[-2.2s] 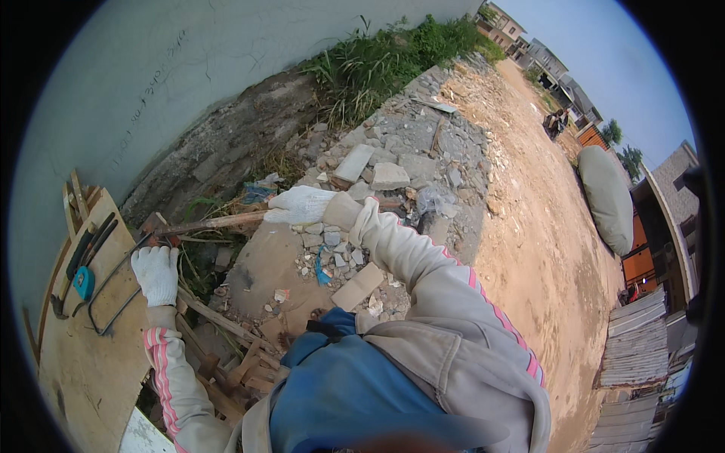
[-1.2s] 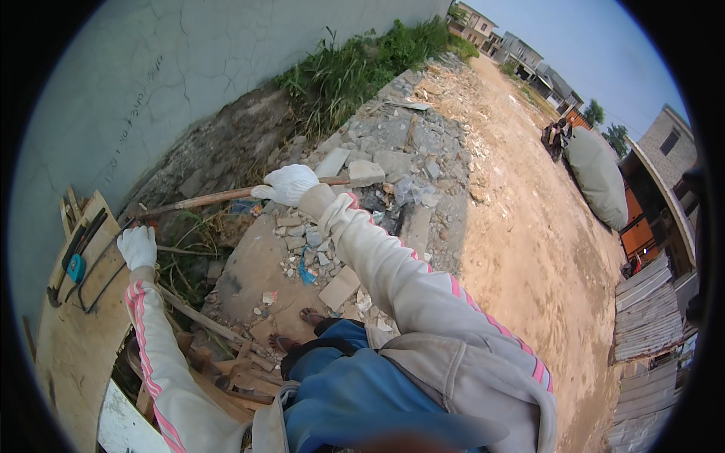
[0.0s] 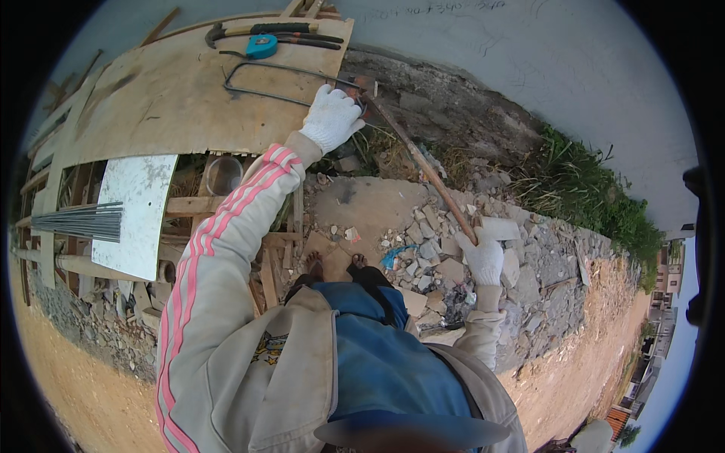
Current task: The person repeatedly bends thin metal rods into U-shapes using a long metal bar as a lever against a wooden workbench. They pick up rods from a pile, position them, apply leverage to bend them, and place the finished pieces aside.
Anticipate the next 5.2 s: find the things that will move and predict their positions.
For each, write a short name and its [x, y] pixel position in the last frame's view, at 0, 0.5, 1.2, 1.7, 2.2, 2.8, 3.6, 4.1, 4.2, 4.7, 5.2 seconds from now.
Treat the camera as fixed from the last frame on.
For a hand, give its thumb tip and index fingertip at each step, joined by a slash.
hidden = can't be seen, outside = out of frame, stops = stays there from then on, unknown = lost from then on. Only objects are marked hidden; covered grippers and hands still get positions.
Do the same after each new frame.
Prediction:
long rusty bending bar: [431, 172] [444, 122] [414, 200] [394, 218] [376, 234] [357, 237] hidden hidden hidden hidden [403, 90]
thin metal rod bent into a loop: [289, 84] [311, 88] [303, 69] [377, 214] [318, 352] hidden hidden hidden hidden hidden hidden
thin metal rod: hidden hidden hidden hidden hidden hidden hidden hidden [78, 235] [56, 251] [94, 176]
left hand: [361, 124]/[351, 117] [335, 125]/[327, 123] [359, 91]/[356, 91] [342, 280]/[333, 277] [320, 354]/[323, 350] [307, 341]/[306, 340] [111, 252]/[116, 250] [92, 234]/[92, 238] [91, 235]/[92, 238] [71, 235]/[78, 235] [151, 138]/[153, 135]
right hand: [458, 235]/[473, 243] [456, 198]/[464, 203] [425, 230]/[431, 234] [418, 235]/[425, 235] [404, 246]/[413, 238] [389, 243]/[398, 232] [390, 164]/[398, 155] [380, 154]/[396, 146] [380, 153]/[398, 144] [387, 144]/[405, 131] [397, 138]/[398, 139]

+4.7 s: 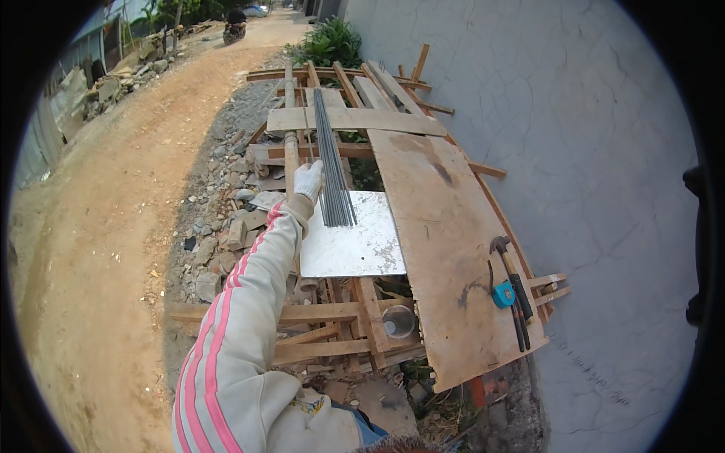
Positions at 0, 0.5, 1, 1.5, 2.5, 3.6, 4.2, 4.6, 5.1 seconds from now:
long rusty bending bar: hidden [510, 415] [500, 416] outside [507, 448] [524, 432] [518, 416] [519, 408] [513, 410]
thin metal rod: [307, 142] [393, 212] [429, 342] [498, 381] [488, 371] [486, 370] [483, 388] [483, 386] [480, 397]
left hand: [321, 160]/[321, 168] [428, 261]/[428, 258] [456, 385]/[458, 383] [500, 411]/[498, 409] [490, 332]/[490, 317] [490, 325]/[488, 304] stops
right hand: [460, 424]/[476, 430] [471, 431]/[470, 432] [476, 447]/[484, 441] outside outside outside [517, 423]/[526, 425] [517, 415]/[528, 416] [543, 432]/[550, 431]

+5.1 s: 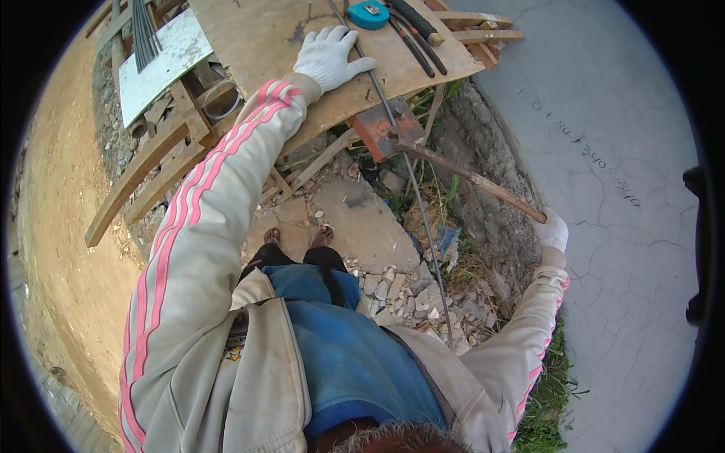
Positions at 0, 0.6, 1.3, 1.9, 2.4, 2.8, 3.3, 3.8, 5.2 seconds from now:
long rusty bending bar: [478, 179] [479, 175] [476, 174] [476, 179] [475, 222] [426, 248] [421, 248] [411, 253] [369, 268]
thin metal rod: [406, 159] [407, 161] [408, 160] [410, 159] [395, 161] [339, 168] [373, 159] [382, 152] [344, 149]
left hand: [370, 61]/[353, 32] [402, 205]/[398, 206] [447, 284]/[448, 293] [438, 311]/[442, 318] [339, 307]/[346, 312] [252, 245]/[259, 247] [260, 252]/[266, 242] [255, 249]/[261, 239] [212, 191]/[227, 182]
right hand: [529, 214]/[539, 213] [538, 218]/[542, 217] [533, 202]/[537, 205] [526, 215]/[531, 223] [494, 303]/[499, 307] [400, 341]/[408, 354] [405, 342]/[415, 347] [392, 341]/[400, 345] [325, 337]/[337, 349]

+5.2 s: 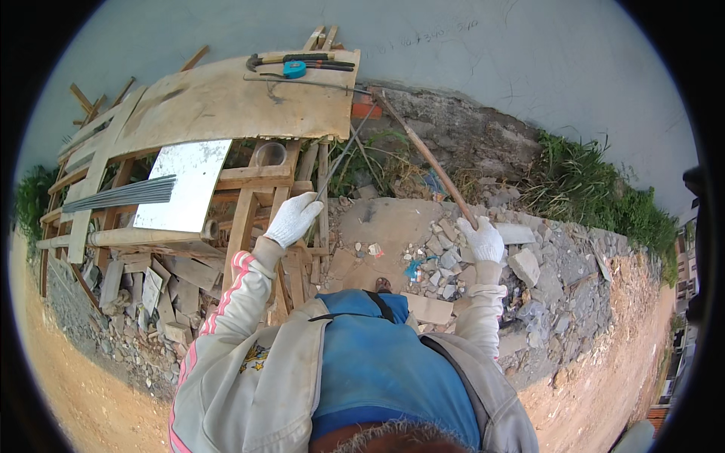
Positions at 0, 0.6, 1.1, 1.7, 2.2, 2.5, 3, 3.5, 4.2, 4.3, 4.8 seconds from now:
long rusty bending bar: [433, 162] [448, 108] [426, 24] [416, 52] [419, 81] [425, 86] [427, 82] [414, 84] [420, 105] [416, 102] [404, 98]
thin metal rod: [373, 104] [385, 78] hidden [338, 63] [360, 92] [358, 92] [357, 90] [350, 97] stops
left hand: [320, 206]/[319, 202] [346, 190]/[341, 191] [236, 272]/[242, 268] [319, 204]/[314, 210] [328, 191]/[320, 197] [308, 185]/[301, 191] [312, 181]/[303, 181] [342, 101]/[334, 101] [337, 104]/[329, 104] stops
right hand: [463, 219]/[475, 228] [441, 187]/[445, 193] [417, 99]/[413, 98] [448, 110]/[450, 113] [460, 122]/[467, 125] [462, 131]/[471, 135] [466, 132]/[475, 136] [455, 129]/[461, 132] [470, 106]/[480, 102] [465, 99]/[473, 94] [442, 79]/[446, 74]

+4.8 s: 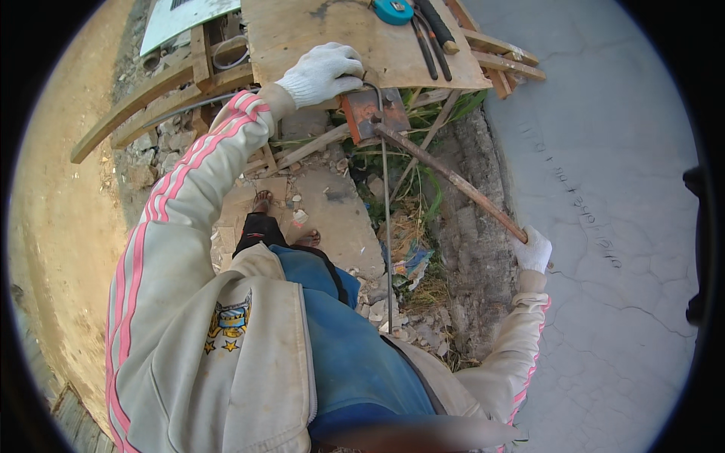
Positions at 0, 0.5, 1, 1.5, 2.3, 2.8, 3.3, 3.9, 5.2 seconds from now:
long rusty bending bar: [462, 185] [454, 192] [459, 193] [445, 218] [406, 239] [396, 244] [398, 260] [402, 261] [342, 256]
thin metal rod: [378, 91] [378, 91] [382, 94] [390, 98] [375, 114] [385, 103] [391, 107] [391, 106] [354, 95]
left hand: [356, 82]/[355, 74] [356, 82]/[355, 74] [361, 81]/[360, 72] [367, 83]/[369, 75] [355, 114]/[365, 104] [264, 214]/[268, 225] [272, 222]/[269, 228] [270, 224]/[270, 236] [250, 150]/[241, 159]
right hand: [511, 232]/[523, 238] [505, 246]/[515, 247] [506, 240]/[512, 251] [460, 288]/[466, 295] [375, 322]/[383, 341] [373, 320]/[377, 341] [376, 325]/[381, 346] [380, 330]/[384, 352] [294, 308]/[301, 334]

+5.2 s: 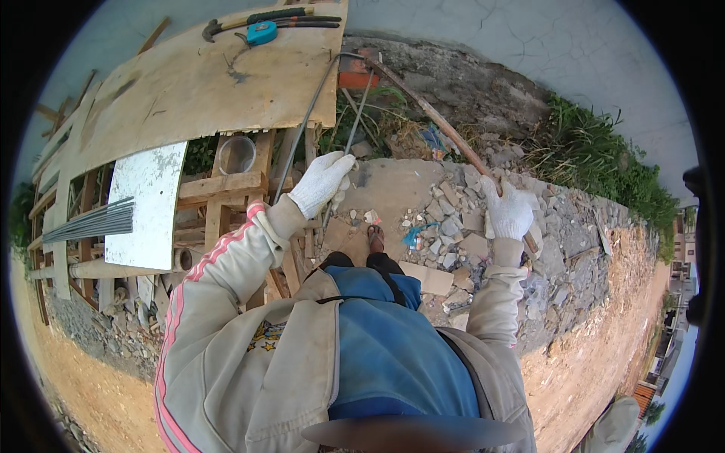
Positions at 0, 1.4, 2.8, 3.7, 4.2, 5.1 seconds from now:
long rusty bending bar: [451, 133] [442, 130] [525, 88] [498, 90] [440, 89] [398, 51]
thin metal rod: [356, 57] [352, 55] [385, 65] [337, 63] [335, 82] [323, 64]
left hand: [351, 158]/[351, 174] [347, 162]/[347, 167] [358, 29]/[373, 48] [349, 107]/[351, 114] [352, 106]/[354, 113] [314, 67]/[301, 71]
right hand: [483, 180]/[500, 193] [476, 190]/[494, 199] [459, 115]/[435, 107] [457, 133]/[446, 114] [437, 121]/[427, 117] [413, 76]/[413, 78]

